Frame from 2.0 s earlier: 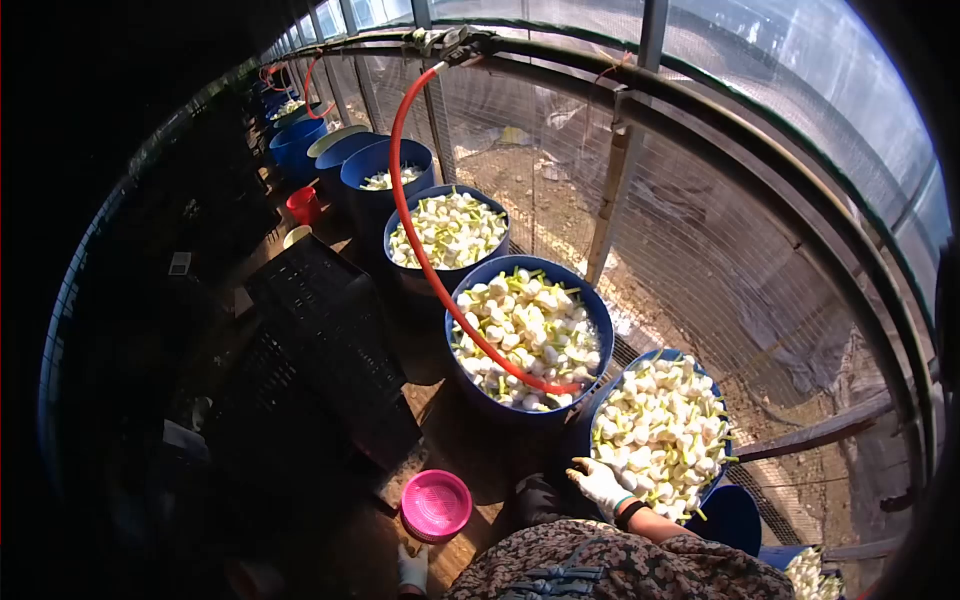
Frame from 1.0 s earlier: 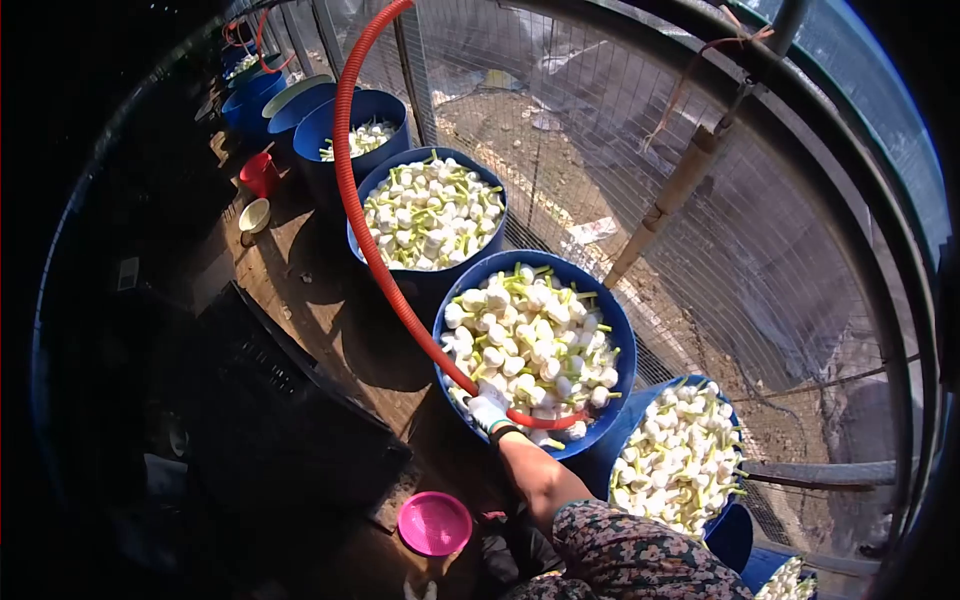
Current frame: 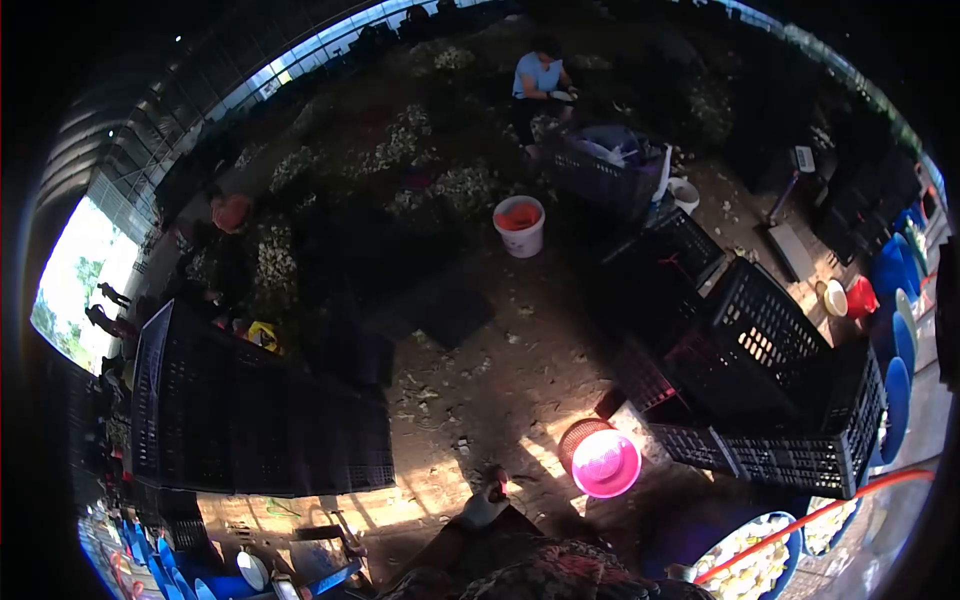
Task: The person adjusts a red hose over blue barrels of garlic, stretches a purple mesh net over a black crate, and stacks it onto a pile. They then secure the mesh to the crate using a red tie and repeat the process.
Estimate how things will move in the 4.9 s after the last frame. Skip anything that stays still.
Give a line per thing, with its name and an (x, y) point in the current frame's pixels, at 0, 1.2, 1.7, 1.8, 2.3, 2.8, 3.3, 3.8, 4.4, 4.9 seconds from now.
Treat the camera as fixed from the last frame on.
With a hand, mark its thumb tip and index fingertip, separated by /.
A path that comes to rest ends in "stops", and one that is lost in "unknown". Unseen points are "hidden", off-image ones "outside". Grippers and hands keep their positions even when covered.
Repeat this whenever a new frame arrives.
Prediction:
purple mesh net: hidden hidden (612, 97) (602, 105) (531, 22) (454, 13) (368, 94) (308, 110) (298, 132) (305, 132)

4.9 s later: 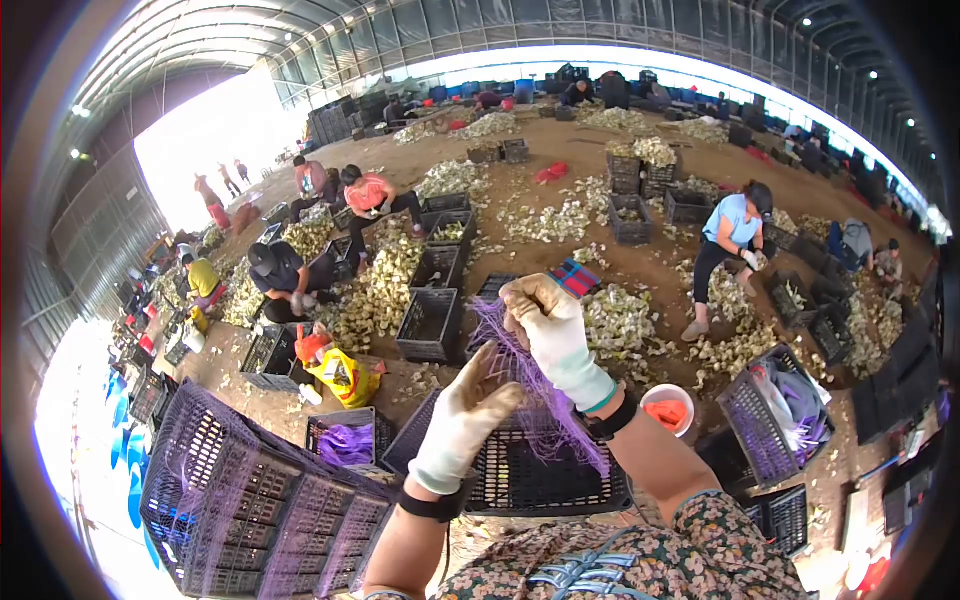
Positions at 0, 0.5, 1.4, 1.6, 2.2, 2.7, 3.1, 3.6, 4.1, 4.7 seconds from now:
purple mesh net: (533, 382) (432, 379) (522, 431) (544, 437) (556, 427) (537, 450) (545, 431) (542, 426) (536, 412) (545, 451)
left hand: (510, 388)/(496, 350) (426, 373)/(432, 365) (432, 432)/(432, 427) (435, 462)/(438, 450) (359, 426)/(360, 433) (431, 423)/(431, 426) (460, 406)/(457, 409) (458, 415)/(455, 418) (438, 403)/(448, 406) (465, 480)/(469, 481)
right hand: (512, 296)/(507, 299) (519, 305)/(523, 290) (678, 367)/(671, 367) (715, 374)/(709, 373) (856, 388)/(852, 375) (662, 411)/(658, 416) (635, 406)/(637, 412) (652, 384)/(648, 386) (641, 373)/(641, 372) (641, 440)/(642, 455)

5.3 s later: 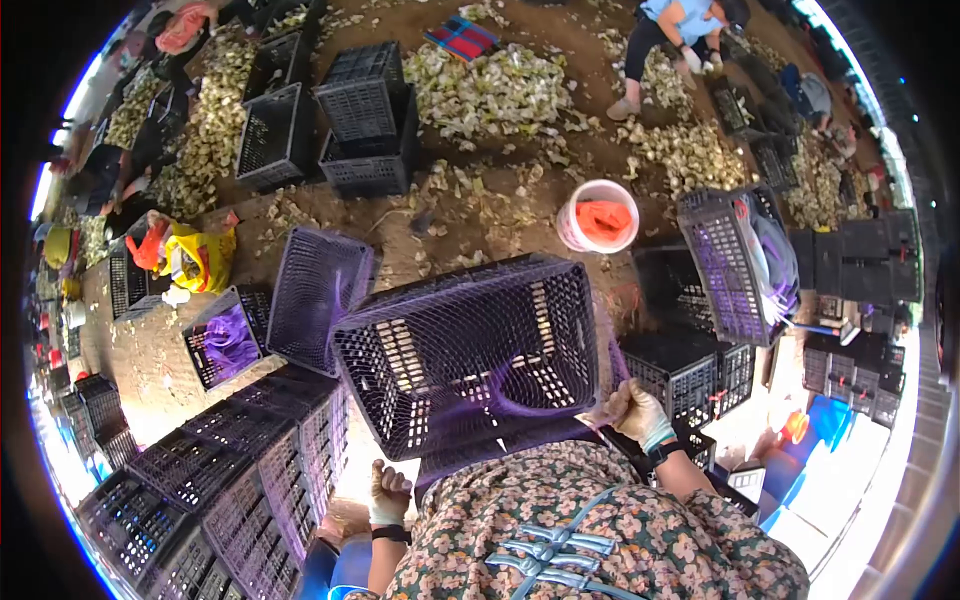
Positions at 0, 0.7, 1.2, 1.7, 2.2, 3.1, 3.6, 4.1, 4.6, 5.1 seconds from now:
purple mesh net: (487, 375) (469, 359) (449, 297) (498, 282) (465, 321) (254, 294) (308, 292) stops
black plastic crate: (468, 357) (461, 350) (449, 304) (489, 278) (462, 314) (255, 280) (309, 280) stops
black plastic crate: hidden hidden hidden hidden hidden hidden (703, 518) (703, 518) (715, 546) (712, 542)
left hand: (370, 465)/(379, 468) (339, 387)/(347, 382) (330, 316)/(332, 317) (514, 285)/(488, 230) (382, 390)/(321, 373) (283, 376)/(280, 371) unknown
right hand: (636, 376)/(627, 389) (593, 322)/(588, 323) (561, 236)/(551, 241) (562, 222)/(553, 216) (579, 277)/(567, 267) (503, 359)/(514, 342) unknown

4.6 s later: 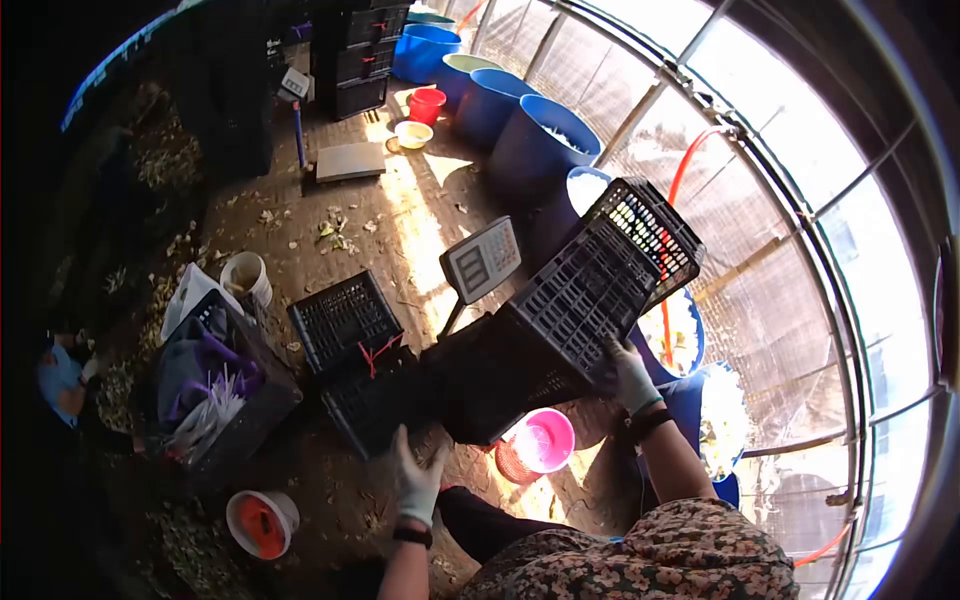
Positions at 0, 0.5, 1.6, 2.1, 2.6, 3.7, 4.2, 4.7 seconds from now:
black plastic crate: (578, 307) (567, 372) outside outside stops
purple mesh net: hidden hidden hidden (211, 360) (147, 380) hidden hidden hidden
left hand: (443, 451)/(402, 426) (549, 357)/(546, 354) outside outside (176, 385)/(168, 374) unknown
right hand: (607, 339)/(610, 335) (638, 396)/(627, 394) outside (213, 352)/(222, 340) (134, 356)/(134, 358) (238, 442)/(234, 440) unknown

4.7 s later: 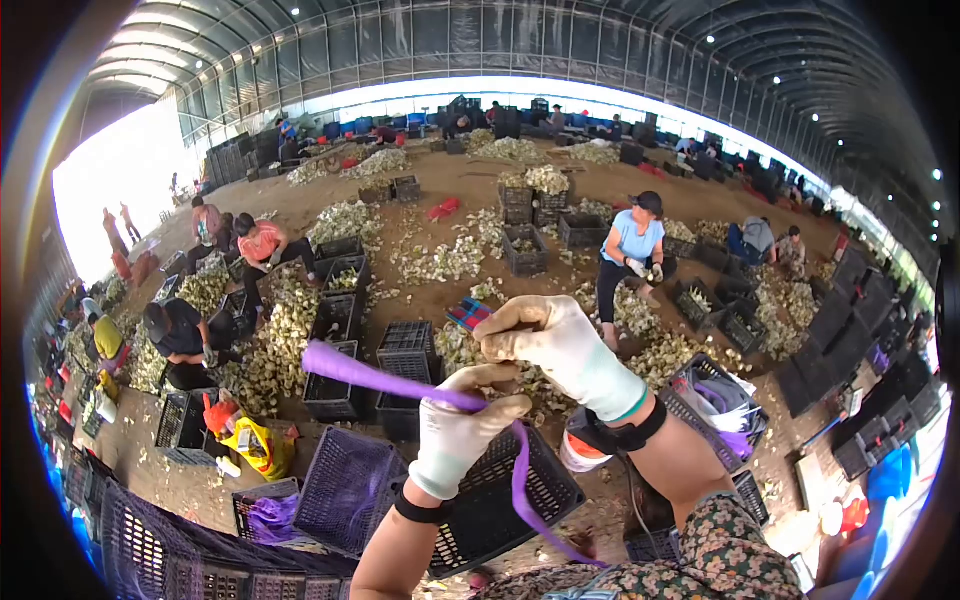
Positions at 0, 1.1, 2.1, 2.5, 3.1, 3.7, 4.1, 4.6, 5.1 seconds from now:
purple mesh net: (450, 399) (498, 253) (497, 409) (506, 420) (515, 446) (507, 438) (485, 468) (484, 460) (495, 485)
left hand: (518, 393)/(510, 377) (230, 367)/(226, 356) (473, 401)/(472, 392) (474, 394)/(476, 384) (472, 404)/(466, 397) (396, 420)/(399, 413) (364, 435)/(375, 441) (384, 493)/(392, 488) (391, 503)/(377, 515)
right hand: (492, 351)/(482, 329) (707, 142)/(696, 134) (452, 339)/(447, 339) (479, 352)/(474, 348) (502, 420)/(490, 396) (576, 371)/(553, 389) (579, 429)/(569, 431) (588, 408)/(586, 413) (597, 437)/(594, 439)

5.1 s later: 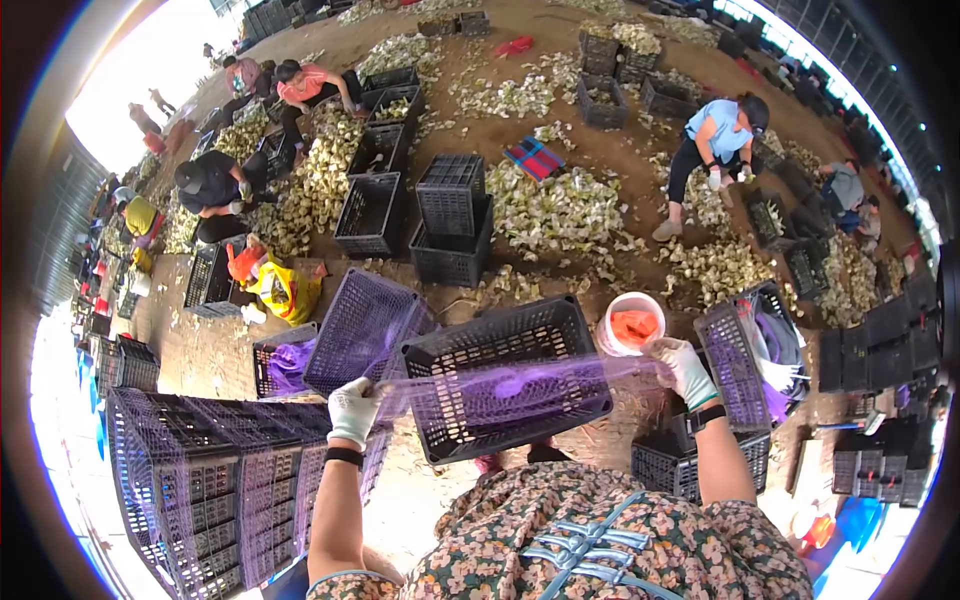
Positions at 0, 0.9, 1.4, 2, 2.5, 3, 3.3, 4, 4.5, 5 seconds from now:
black plastic crate: (506, 379) (506, 379) (506, 379) (506, 379) (506, 379) (496, 373) (479, 351) (495, 336) (517, 323) (501, 353)
purple mesh net: (513, 384) (493, 335) (497, 359) (488, 367) (501, 381) (503, 399) (489, 381) (500, 362) (519, 358) (507, 389)
left hand: (389, 384)/(371, 397) (383, 342)/(383, 348) (401, 395)/(397, 392) (367, 391)/(384, 388) (393, 433)/(408, 433) (403, 442)/(417, 443) (376, 362)/(401, 368) (412, 319)/(396, 313) (532, 325)/(529, 292) (445, 428)/(424, 419)
right hand: (649, 353)/(644, 353) (593, 290)/(590, 293) (593, 343)/(593, 341) (597, 330)/(579, 341) (636, 379)/(629, 386) (607, 390)/(597, 387) (611, 333)/(612, 330) (569, 291)/(568, 290) (569, 294)/(565, 288) (589, 363)/(585, 349)

